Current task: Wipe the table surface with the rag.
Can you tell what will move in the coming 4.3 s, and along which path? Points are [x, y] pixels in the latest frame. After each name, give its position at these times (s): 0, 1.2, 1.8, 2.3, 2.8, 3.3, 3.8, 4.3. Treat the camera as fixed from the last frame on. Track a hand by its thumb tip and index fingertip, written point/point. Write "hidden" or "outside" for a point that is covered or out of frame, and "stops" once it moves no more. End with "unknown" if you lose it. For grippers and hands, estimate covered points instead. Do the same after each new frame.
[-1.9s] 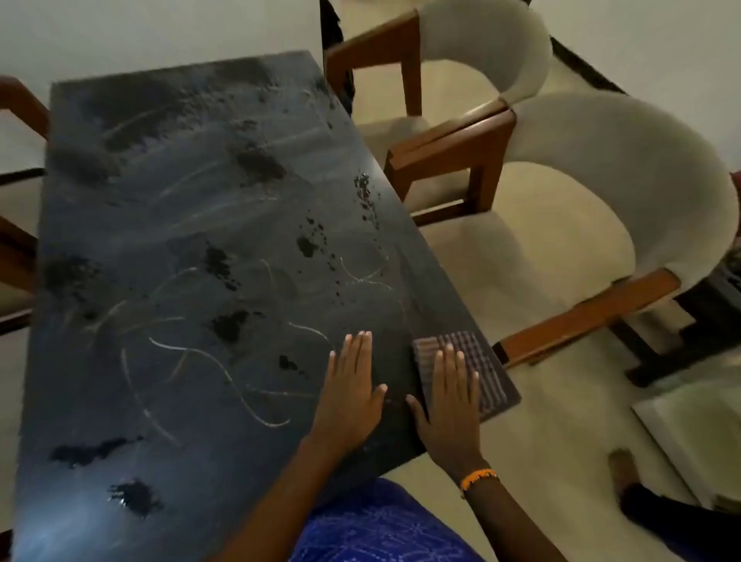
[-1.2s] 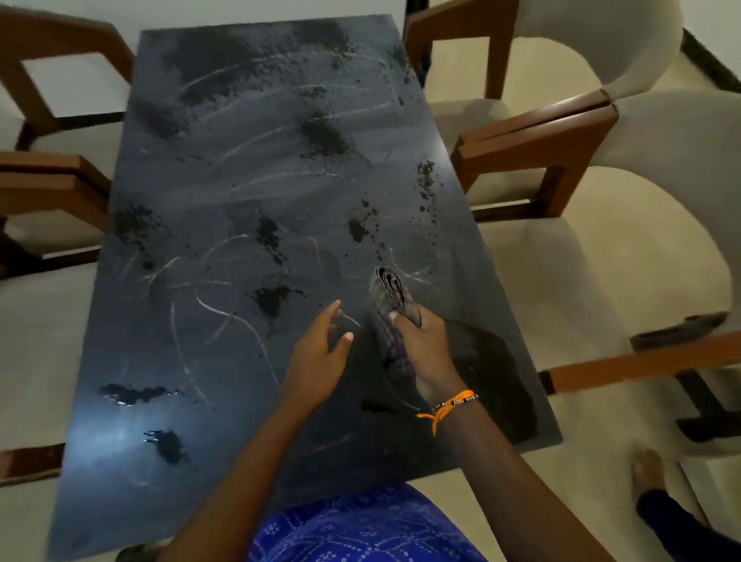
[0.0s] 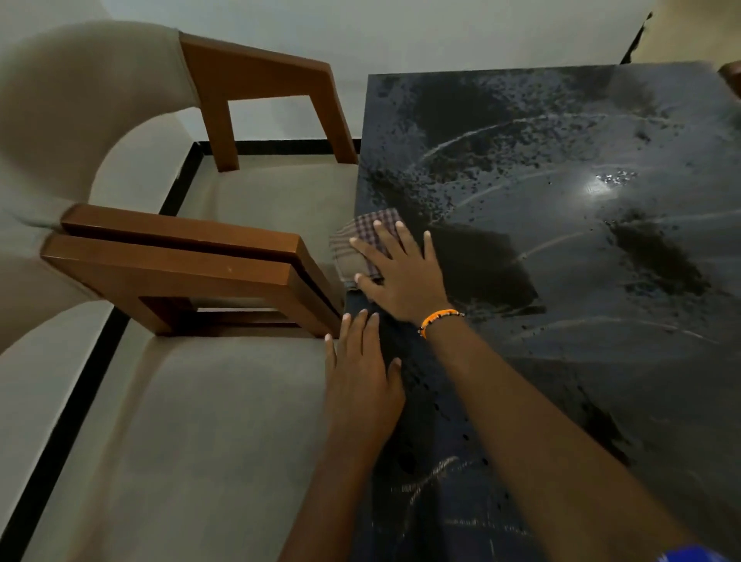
checkered cloth rag: [370, 247] [652, 226] [557, 246] outside [624, 275] outside [635, 294] [363, 290]
left hand: [395, 347]/[370, 301] [597, 351]/[554, 286] [611, 367]/[566, 299] [683, 392]/[630, 308] [690, 405]/[613, 324] [688, 438]/[616, 350] [560, 400]/[505, 333] [355, 394]/[314, 356]
right hand: [358, 276]/[356, 239] [638, 249]/[647, 217] [543, 274]/[540, 234] outside [604, 308]/[603, 266] outside [594, 316]/[609, 270] [341, 325]/[339, 280]

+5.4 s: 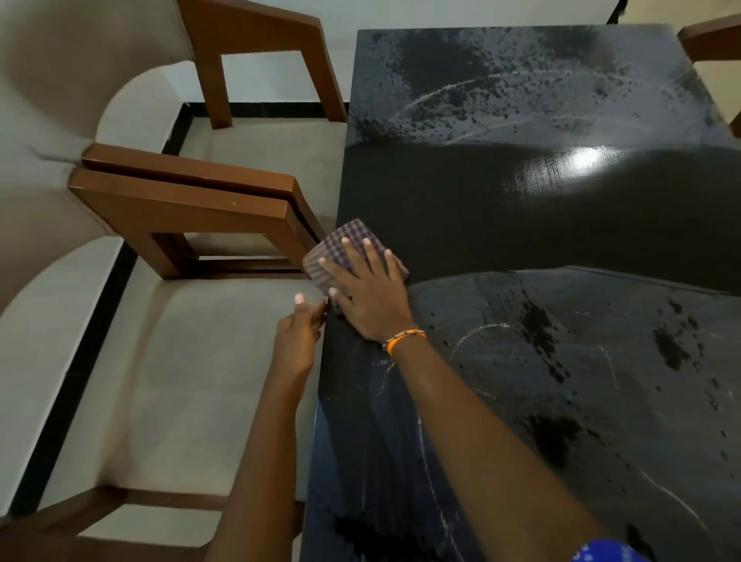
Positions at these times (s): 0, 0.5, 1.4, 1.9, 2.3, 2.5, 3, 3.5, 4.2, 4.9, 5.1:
checkered cloth rag: [353, 260] [566, 257] [643, 278] [515, 284] [739, 291] outside [649, 312] outside outside outside [639, 342]
left hand: [300, 295]/[325, 296] [318, 292]/[335, 300] [484, 350]/[454, 305] [502, 360]/[482, 310] [625, 388]/[605, 328] [626, 403]/[603, 332] [642, 407]/[619, 339] [724, 419]/[683, 338] [718, 415]/[680, 335] [698, 407]/[674, 338] [609, 386]/[599, 329]
right hand: [337, 289]/[329, 257] [533, 272]/[549, 240] [618, 296]/[628, 261] [491, 313]/[489, 273] [706, 305]/[717, 270] outside [629, 342]/[625, 299] outside outside [739, 386]/outside [607, 367]/[610, 324]

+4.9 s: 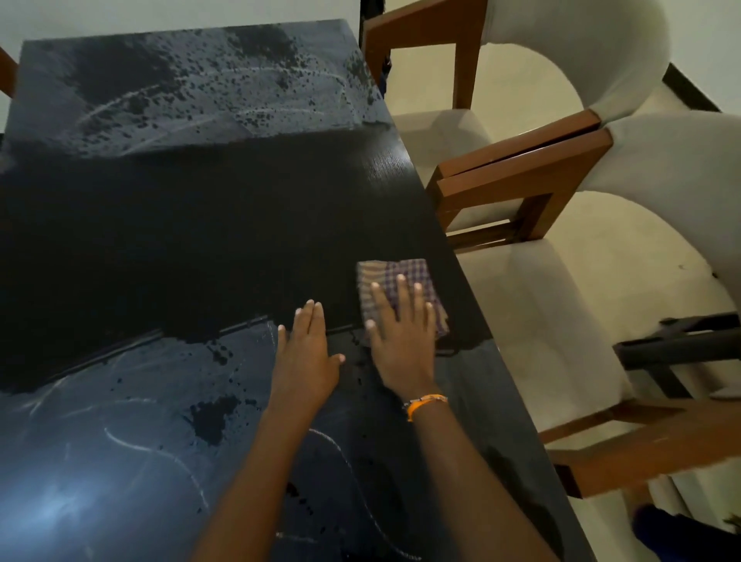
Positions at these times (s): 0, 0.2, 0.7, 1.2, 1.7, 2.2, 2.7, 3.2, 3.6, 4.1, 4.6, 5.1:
checkered cloth rag: [399, 298] [292, 305] [307, 292] [23, 355] outside [5, 453] [201, 372] [7, 467] [303, 364] [167, 408] [471, 337] [350, 381]
left hand: [340, 347]/[313, 294] [254, 354]/[244, 305] [156, 399]/[127, 351] outside outside outside outside outside [64, 509]/[9, 460] [170, 512]/[113, 450] [266, 476]/[240, 414] [317, 467]/[276, 402]
right hand: [372, 319]/[380, 282] [264, 336]/[266, 296] [284, 316]/[296, 272] outside outside outside [166, 395]/[187, 343] outside [275, 381]/[287, 337] [142, 448]/[130, 402] [443, 347]/[455, 309] [328, 409]/[321, 363]

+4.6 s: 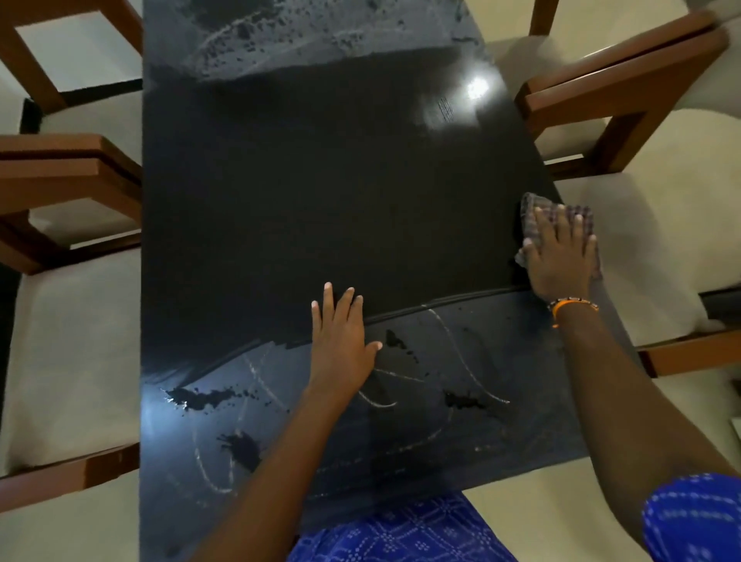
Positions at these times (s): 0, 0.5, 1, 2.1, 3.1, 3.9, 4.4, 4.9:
checkered cloth rag: [558, 236] [447, 267] [548, 204] [380, 326] [180, 371] [175, 424] [169, 321] [171, 524]
left hand: [379, 334]/[357, 286] [420, 331]/[387, 277] [475, 341]/[443, 281] [341, 375]/[318, 324] [146, 445]/[128, 406] [123, 450]/[145, 427] [129, 496]/[146, 480] outside/[157, 550]
right hand: [529, 246]/[543, 212] [428, 289]/[422, 251] [521, 214]/[529, 180] [357, 356]/[355, 313] [152, 404]/[149, 355] [167, 461]/[128, 432] [155, 353]/[131, 315] outside/[126, 524]

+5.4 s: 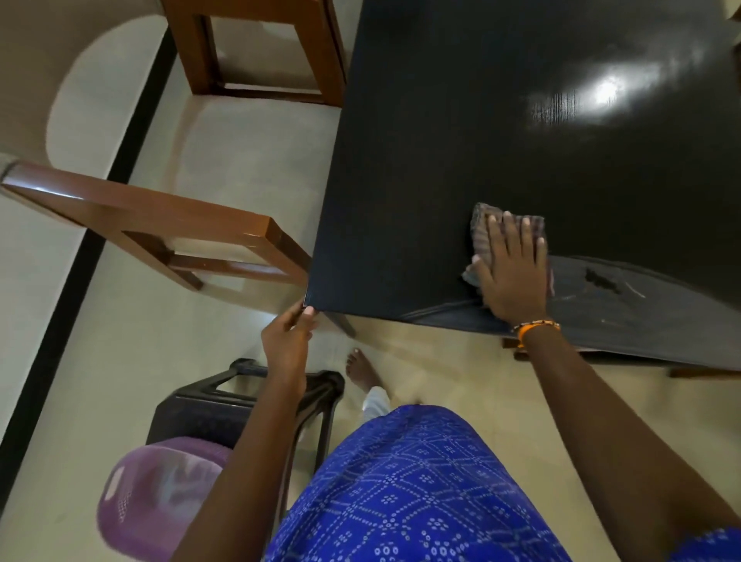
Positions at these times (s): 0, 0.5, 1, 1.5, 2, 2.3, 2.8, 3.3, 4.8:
checkered cloth rag: [507, 250] [351, 291] [615, 335] [461, 303] [701, 323] [523, 273] outside [589, 314] outside
left hand: [309, 309]/[304, 302] [313, 311]/[306, 298] [419, 321]/[407, 271] [436, 328]/[429, 275] [468, 336]/[484, 281] [454, 333]/[478, 275] [514, 338]/[532, 273] [534, 331]/[556, 264] [650, 308]/[668, 246]
right hand: [479, 258]/[496, 220] [331, 319]/[327, 276] [579, 348]/[599, 310] [430, 325]/[433, 282] [668, 316]/[695, 290] [489, 278]/[500, 241] [726, 293]/outside [558, 331]/[565, 288] outside

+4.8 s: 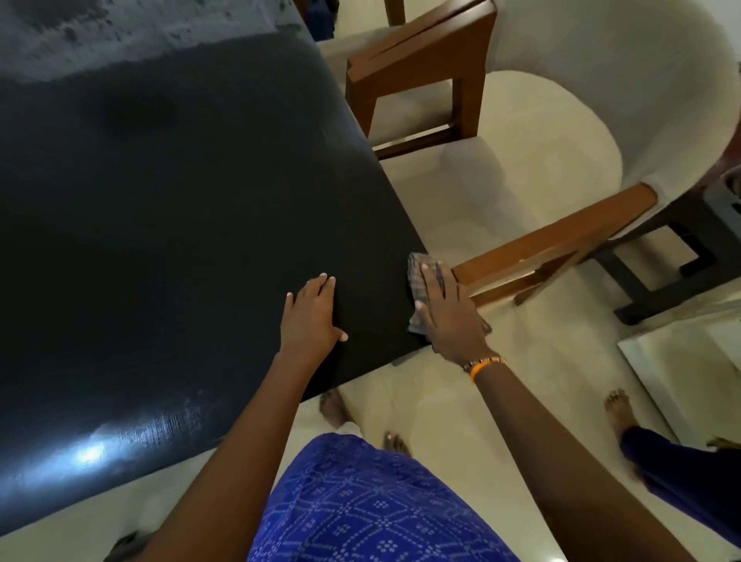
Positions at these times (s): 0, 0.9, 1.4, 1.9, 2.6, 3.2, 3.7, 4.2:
checkered cloth rag: [440, 295] [310, 397] [109, 498] outside outside [256, 393] [440, 319] [301, 353]
left hand: [343, 331]/[329, 270] [180, 465]/[153, 433] outside outside outside [178, 469]/[185, 446] [338, 390]/[349, 378] [267, 410]/[260, 381]
right hand: [418, 299]/[429, 261] [292, 399]/[342, 377] [84, 509]/[141, 461] [5, 533]/outside outside [275, 416]/[218, 400] [454, 342]/[413, 315] [288, 383]/[269, 344]

